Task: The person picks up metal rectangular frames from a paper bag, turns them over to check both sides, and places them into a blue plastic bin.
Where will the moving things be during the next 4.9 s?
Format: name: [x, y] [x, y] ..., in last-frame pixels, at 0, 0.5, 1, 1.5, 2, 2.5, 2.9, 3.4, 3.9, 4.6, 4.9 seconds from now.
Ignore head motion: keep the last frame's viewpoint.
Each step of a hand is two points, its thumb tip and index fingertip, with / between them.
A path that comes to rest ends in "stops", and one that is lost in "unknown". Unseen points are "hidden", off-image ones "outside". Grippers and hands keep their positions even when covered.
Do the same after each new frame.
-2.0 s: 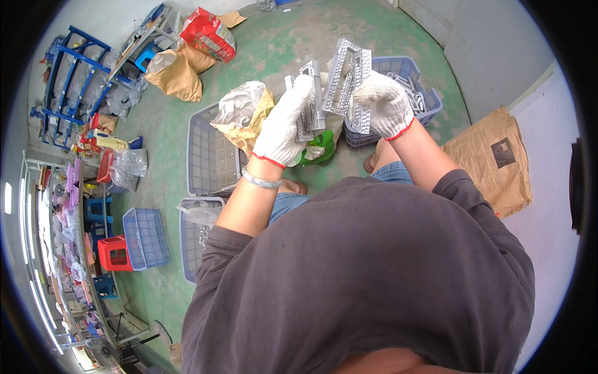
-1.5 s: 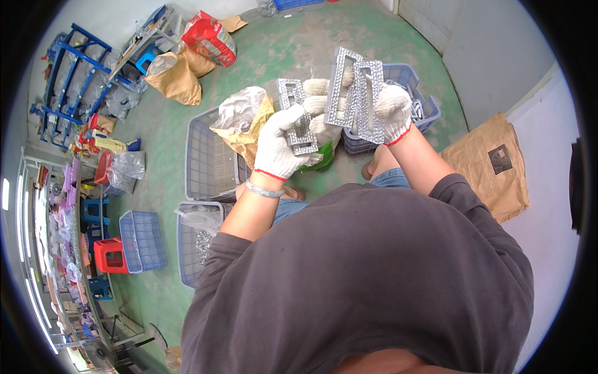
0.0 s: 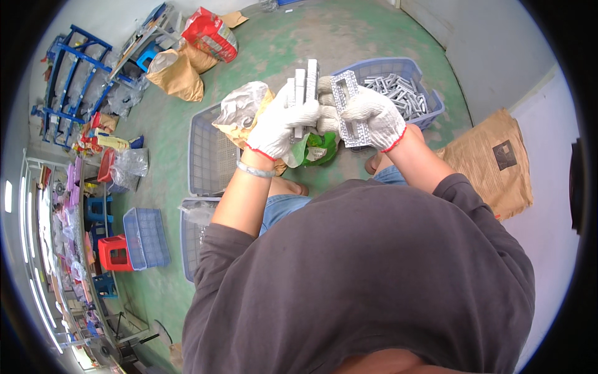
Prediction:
stack of metal frames: [303, 93] [276, 109] [278, 112] [274, 116] [271, 121] [257, 125] [250, 131] [245, 151] [222, 141] [240, 125] [231, 111]
metal rectangular frame: [350, 108] [353, 103] [330, 93] [318, 93] [298, 102] [276, 107] [268, 113] [268, 117] hidden hidden hidden
metal rectangular frame: hidden hidden hidden hidden hidden hidden hidden hidden hidden [247, 102] [260, 75]
left hand: [311, 106]/[312, 83] [264, 109]/[286, 85] [259, 101]/[285, 86] [264, 111]/[281, 93] [263, 118]/[273, 100] [244, 123]/[258, 96] [240, 130]/[255, 104] [240, 149]/[249, 135] [215, 140]/[224, 126] [233, 115]/[240, 111] [234, 101]/[236, 102]
right hand: [349, 114]/[317, 87] [359, 101]/[318, 76] [332, 62]/[319, 70] [321, 75]/[312, 70] [296, 85]/[292, 70] [291, 126]/[308, 88] [279, 141]/[287, 97] [276, 124]/[275, 124] [243, 112]/[242, 106] [245, 85]/[251, 91] [266, 59]/[267, 66]

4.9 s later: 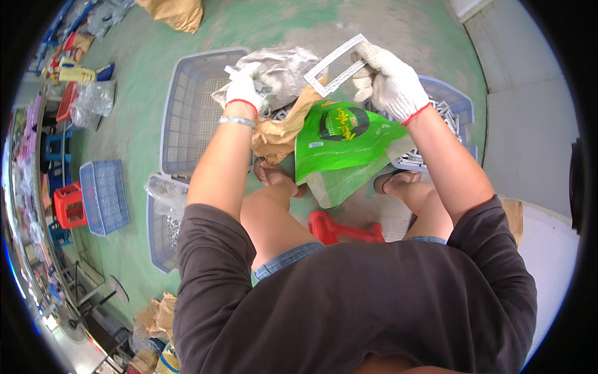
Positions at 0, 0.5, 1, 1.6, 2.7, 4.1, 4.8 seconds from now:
metal rectangular frame: [336, 65] [355, 63] [361, 74] [330, 196] [194, 314] hidden hidden
left hand: [255, 65]/[255, 65] [300, 120]/[284, 120] [298, 105]/[286, 102] [282, 216]/[314, 184] [219, 327]/[211, 290] [290, 259]/[287, 255] [234, 157]/[221, 147]
right hand: [364, 48]/[355, 56] [386, 49]/[379, 60] [401, 56]/[390, 69] [369, 160]/[343, 156] [254, 338]/[237, 305] [440, 154]/[439, 145] [436, 166]/[440, 161]

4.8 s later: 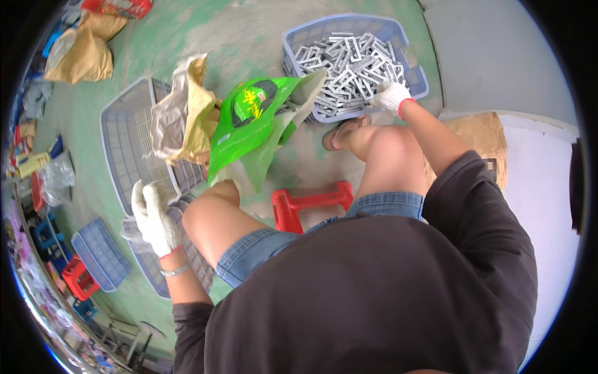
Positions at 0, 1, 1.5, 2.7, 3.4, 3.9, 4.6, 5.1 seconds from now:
bunch of metal frames: hidden hidden hidden hidden [339, 81] [382, 51] [422, 208] [417, 247]
left hand: [149, 190]/[142, 184] [184, 131]/[169, 126] [194, 135]/[178, 127] [198, 145]/[185, 131] [206, 153]/[190, 135] [281, 129]/[273, 108] [340, 277]/[319, 202] [340, 329]/[360, 256]
right hand: [373, 102]/[378, 95] [320, 103]/[323, 84] [318, 107]/[322, 95] [314, 103]/[309, 101] [330, 77]/[331, 74] [411, 38]/[398, 31] [454, 193]/[450, 176] [451, 220]/[445, 190]

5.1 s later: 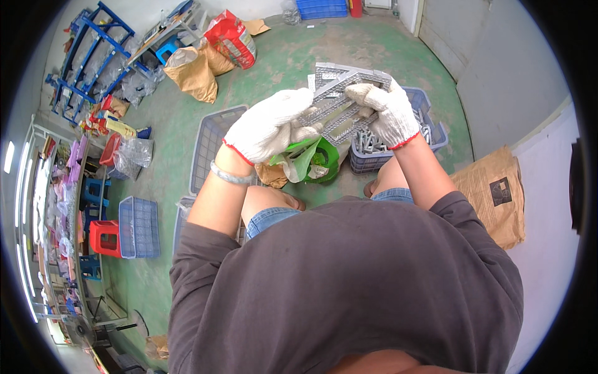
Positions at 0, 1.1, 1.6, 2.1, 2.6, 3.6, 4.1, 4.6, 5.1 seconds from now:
bunch of metal frames: [344, 101] [345, 90] [365, 96] [358, 106] [332, 109] [329, 123] [339, 128] [340, 123] [336, 115]
metal rectangular frame: hidden [323, 111] [242, 127] hidden hidden hidden hidden hidden hidden
metal rectangular frame: hidden hidden hidden hidden hidden [317, 94] [318, 101] [318, 112] [289, 110]
left hand: [302, 96]/[316, 93] [318, 138]/[278, 82] [248, 136]/[246, 133] [257, 121]/[250, 131] [295, 106]/[294, 95] [291, 93]/[304, 97] [286, 93]/[301, 97] [295, 118]/[296, 96] [276, 124]/[268, 102]
right hand: [356, 90]/[351, 83] [356, 95]/[355, 76] [373, 98]/[370, 87] [367, 102]/[367, 92] [339, 103]/[336, 96] [334, 108]/[329, 98] [335, 110]/[330, 98] [338, 107]/[332, 95] [343, 104]/[340, 96]

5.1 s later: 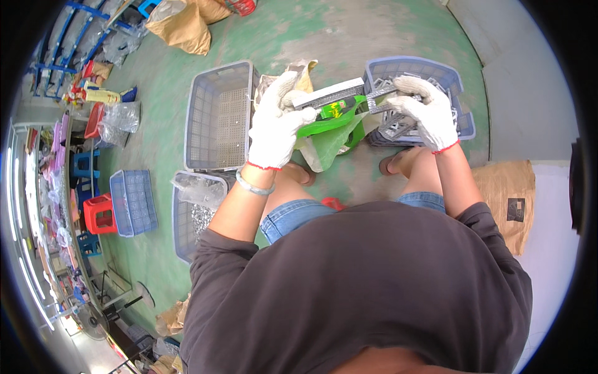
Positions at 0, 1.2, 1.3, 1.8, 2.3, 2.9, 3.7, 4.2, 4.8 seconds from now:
bunch of metal frames: [389, 108] [399, 108] [398, 107] [396, 126] [406, 131] [412, 134] [406, 111] [402, 109] [394, 110]
metal rectangular frame: [329, 95] [275, 95] hidden hidden hidden hidden hidden hidden hidden
metal rectangular frame: hidden hidden hidden [389, 94] [376, 89] [390, 109] [290, 75] hidden hidden
left hand: [310, 114]/[297, 78] [270, 90]/[264, 81] [273, 94]/[264, 85] [376, 102]/[376, 101] [361, 96]/[364, 95] [378, 132]/[366, 78] [284, 89]/[269, 63] [292, 88]/[285, 81] [360, 102]/[372, 97]
right hand: [401, 98]/[396, 83] [412, 102]/[410, 90] [411, 99]/[410, 87] [406, 103]/[407, 67] [420, 105]/[416, 75] [425, 113]/[415, 87] [412, 95]/[414, 77] [424, 83]/[418, 70] [438, 70]/[419, 56]

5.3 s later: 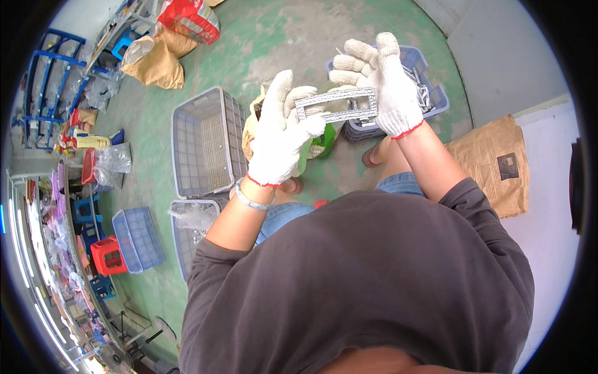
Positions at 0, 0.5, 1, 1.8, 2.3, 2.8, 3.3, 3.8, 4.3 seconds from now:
bunch of metal frames: [336, 106] [312, 117] [270, 104] hidden hidden hidden hidden hidden hidden
brown paper bag with white lining: [254, 122] [261, 114] [265, 125] [261, 132] [249, 124] [244, 132] [230, 132] stops
left hand: [320, 125]/[292, 75] [259, 127]/[247, 127] [257, 133]/[255, 141] [222, 139]/[225, 140] [216, 154]/[222, 156] [218, 149]/[205, 144] [205, 143]/[192, 149] [236, 117]/[212, 107] [275, 101]/[256, 91]
right hand: [379, 43]/[354, 43] [313, 113]/[311, 114] [265, 106]/[266, 108] [296, 124]/[288, 121] [265, 85]/[261, 85] [262, 111]/[264, 113] [260, 103]/[258, 97] [415, 102]/[411, 90] [406, 110]/[392, 86]

